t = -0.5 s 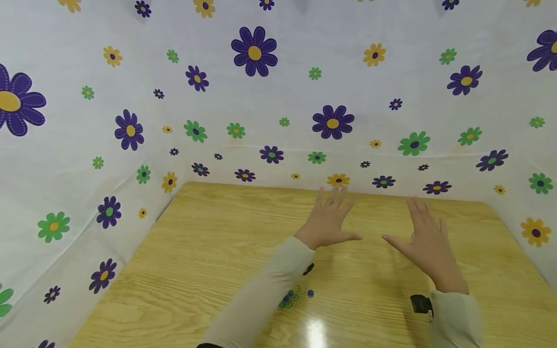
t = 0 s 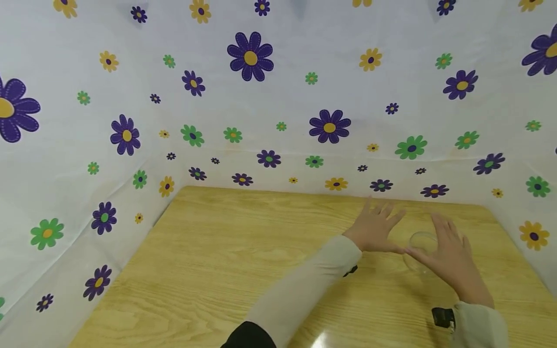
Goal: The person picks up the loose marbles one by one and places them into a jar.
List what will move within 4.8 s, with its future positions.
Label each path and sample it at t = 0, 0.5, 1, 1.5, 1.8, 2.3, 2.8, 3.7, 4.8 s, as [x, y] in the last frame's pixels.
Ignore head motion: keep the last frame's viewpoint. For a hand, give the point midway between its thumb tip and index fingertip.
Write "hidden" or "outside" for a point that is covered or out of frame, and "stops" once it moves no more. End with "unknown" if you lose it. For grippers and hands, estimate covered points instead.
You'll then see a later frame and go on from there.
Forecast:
clear round jar: [421, 252] [421, 252] [427, 253] [411, 248] [398, 247] [379, 250] [361, 263] [358, 274] [355, 273]
right hand: [401, 224] [414, 239] [416, 249] [401, 249] [387, 246] [369, 245] [354, 257] [348, 262] [346, 262]

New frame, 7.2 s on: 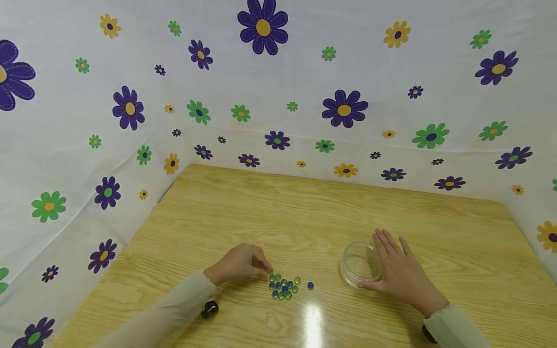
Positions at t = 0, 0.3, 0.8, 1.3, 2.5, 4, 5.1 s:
green glass marble: [272, 278] [272, 278] [272, 278] [272, 278] [269, 274] [297, 239] [356, 250]
left hand: [263, 268] [264, 268] [265, 270] [263, 270] [262, 269] [290, 235] [343, 244]

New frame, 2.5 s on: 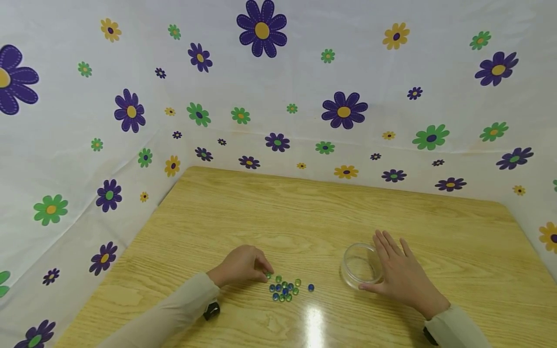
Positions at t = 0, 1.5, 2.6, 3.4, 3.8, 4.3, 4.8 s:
green glass marble: [269, 276] [297, 241] [355, 252] [354, 282] stops
left hand: [263, 271] [290, 237] [343, 246] [349, 255] [349, 254] [340, 257] [317, 257]

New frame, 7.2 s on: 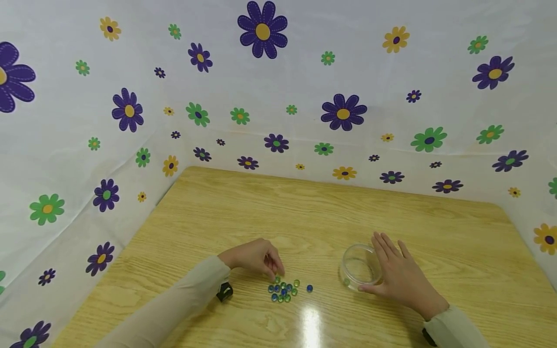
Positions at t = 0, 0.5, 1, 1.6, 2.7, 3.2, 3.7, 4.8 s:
green glass marble: [278, 280] [277, 280] [277, 279] [276, 277] [280, 260] [289, 245] [296, 235] [350, 252]
left hand: [271, 271] [270, 273] [270, 274] [270, 273] [274, 256] [282, 242] [289, 231] [337, 247]

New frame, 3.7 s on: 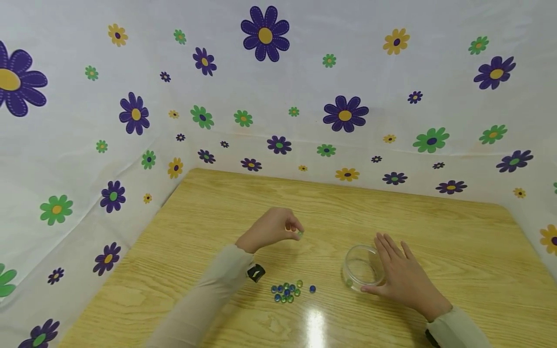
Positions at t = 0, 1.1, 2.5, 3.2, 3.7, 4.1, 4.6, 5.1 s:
green glass marble: [299, 235] [353, 251] hidden hidden hidden hidden hidden hidden
left hand: [292, 232] [340, 247] [324, 253] [294, 253] [277, 265] [268, 275] [267, 280] [265, 281]

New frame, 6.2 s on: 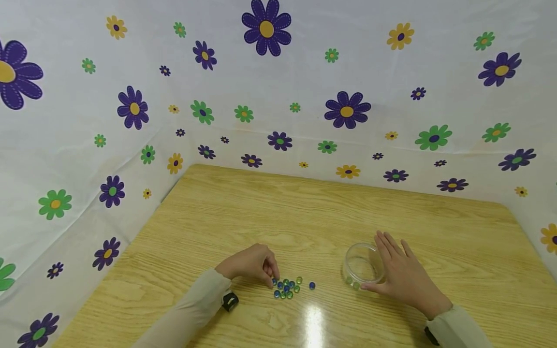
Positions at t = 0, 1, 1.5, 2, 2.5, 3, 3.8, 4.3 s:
blue glass marble: [275, 281] [278, 266] [290, 259] [307, 252] [330, 247] [348, 245] [360, 247] [354, 263]
left hand: [267, 277] [270, 262] [282, 256] [297, 249] [318, 244] [335, 243] [347, 245] [347, 245]

